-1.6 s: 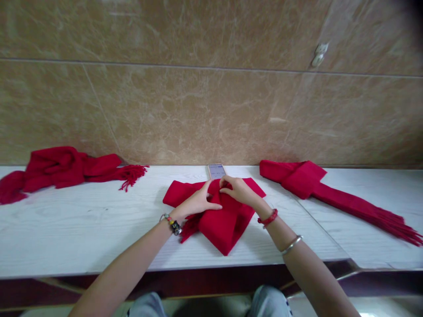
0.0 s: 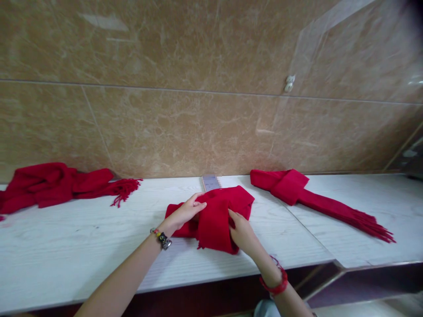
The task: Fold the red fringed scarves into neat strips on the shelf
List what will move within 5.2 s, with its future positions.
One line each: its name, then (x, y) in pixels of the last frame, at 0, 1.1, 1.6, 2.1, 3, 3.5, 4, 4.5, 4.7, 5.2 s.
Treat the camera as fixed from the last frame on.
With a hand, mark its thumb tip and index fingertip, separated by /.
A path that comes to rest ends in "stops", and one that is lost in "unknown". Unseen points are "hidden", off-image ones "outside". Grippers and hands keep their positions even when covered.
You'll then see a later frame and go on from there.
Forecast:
red fringed scarf: (216, 219) (218, 223) (226, 218) (228, 219) (232, 222) (219, 220) (219, 221) (216, 222) stops
left hand: (207, 205)/(206, 195) (206, 225)/(214, 207) (207, 220)/(213, 204) (206, 219)/(212, 204) (212, 202)/(215, 200) (192, 212)/(198, 203) (192, 210)/(198, 194) (189, 209)/(196, 194) (190, 208)/(194, 190) (182, 211)/(182, 188)
right hand: (229, 224)/(221, 210) (237, 231)/(234, 203) (274, 220)/(266, 207) (245, 216)/(242, 213) (244, 192)/(248, 188) (225, 187)/(226, 182) (227, 187)/(227, 182) (228, 215)/(225, 212) (234, 212)/(232, 211) (235, 217)/(233, 214)

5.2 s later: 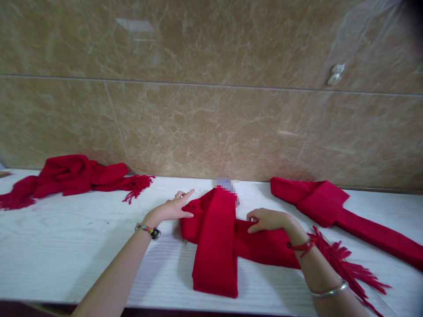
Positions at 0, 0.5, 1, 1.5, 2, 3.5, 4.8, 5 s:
red fringed scarf: (228, 238) (228, 235) (230, 230) (235, 226) (234, 227) (233, 222) (236, 226) (237, 225)
left hand: (192, 217)/(194, 191) (198, 205)/(196, 184) (178, 194)/(181, 192) (207, 206)/(201, 190) (204, 213)/(202, 191) (209, 208)/(219, 205) (213, 216)/(216, 209) (209, 213)/(212, 206)
right hand: (251, 232)/(248, 227) (231, 194)/(232, 188) (242, 191)/(241, 189) (248, 187)/(248, 183) (242, 191)/(244, 184) (239, 190)/(242, 187) (243, 197)/(244, 190) (250, 222)/(248, 214)

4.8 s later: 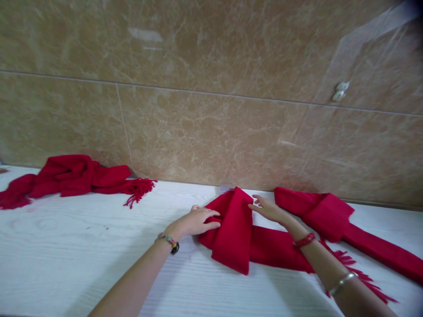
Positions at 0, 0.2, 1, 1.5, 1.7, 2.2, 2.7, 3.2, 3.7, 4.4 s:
red fringed scarf: (241, 236) (242, 236) (239, 236) (228, 230) (228, 233) (237, 234) stops
left hand: (219, 225)/(222, 217) (215, 221)/(217, 214) (205, 220)/(202, 197) (201, 206)/(196, 189) (202, 214)/(197, 192) (226, 238)/(223, 214) (211, 239)/(224, 234) (213, 240)/(225, 236) (221, 254)/(229, 242) (228, 238)/(236, 225)
right hand: (248, 206)/(249, 198) (256, 232)/(253, 224) (244, 196)/(245, 192) (254, 208)/(258, 199) (254, 212)/(260, 199) (259, 211)/(261, 198) (251, 228)/(242, 225) (251, 224)/(245, 223) (258, 227)/(248, 226) (254, 203)/(249, 193)

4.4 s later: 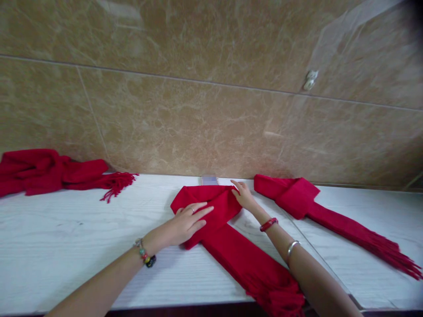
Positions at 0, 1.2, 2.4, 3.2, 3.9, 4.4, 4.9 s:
red fringed scarf: (213, 221) (215, 227) (213, 224) (214, 223) (205, 220) (181, 213) (177, 212)
left hand: (203, 224)/(212, 212) (202, 244)/(211, 225) (179, 203)/(182, 189) (174, 205)/(181, 188) (174, 204)/(185, 198) (143, 209)/(149, 199) (137, 209)/(145, 198)
right hand: (233, 191)/(229, 182) (224, 203)/(223, 203) (233, 183)/(231, 181) (223, 182)/(224, 179) (237, 242)/(238, 229) (248, 215)/(239, 209) (282, 235)/(272, 235)

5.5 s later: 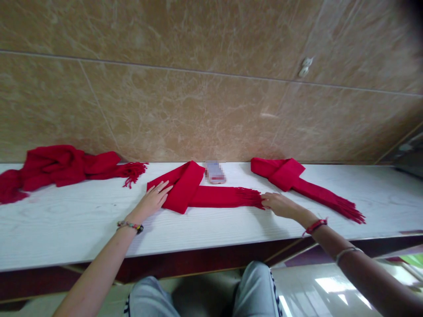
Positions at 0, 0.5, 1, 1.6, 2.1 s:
red fringed scarf: (190, 191) (190, 192) (188, 194) (197, 202) (193, 201)
left hand: (167, 195)/(173, 187) (160, 204)/(167, 199) (158, 201)/(164, 203) (164, 203)/(163, 184) (157, 198)/(152, 185)
right hand: (271, 204)/(269, 212) (217, 204)/(214, 204) (218, 206)/(214, 207) (220, 203)/(220, 197) (208, 192)/(205, 182)

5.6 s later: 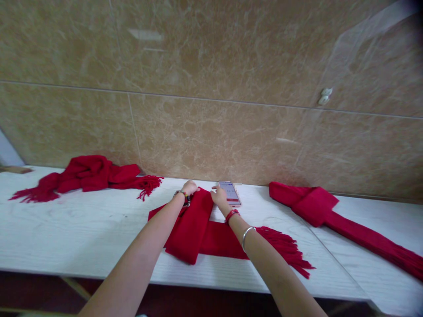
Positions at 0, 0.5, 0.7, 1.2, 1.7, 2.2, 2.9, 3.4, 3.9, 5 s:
red fringed scarf: (197, 231) (198, 231) (196, 231) (221, 230) (327, 203) (311, 204) (317, 206) (334, 209) (327, 206) (322, 201)
right hand: (210, 191)/(209, 187) (198, 196)/(201, 188) unknown

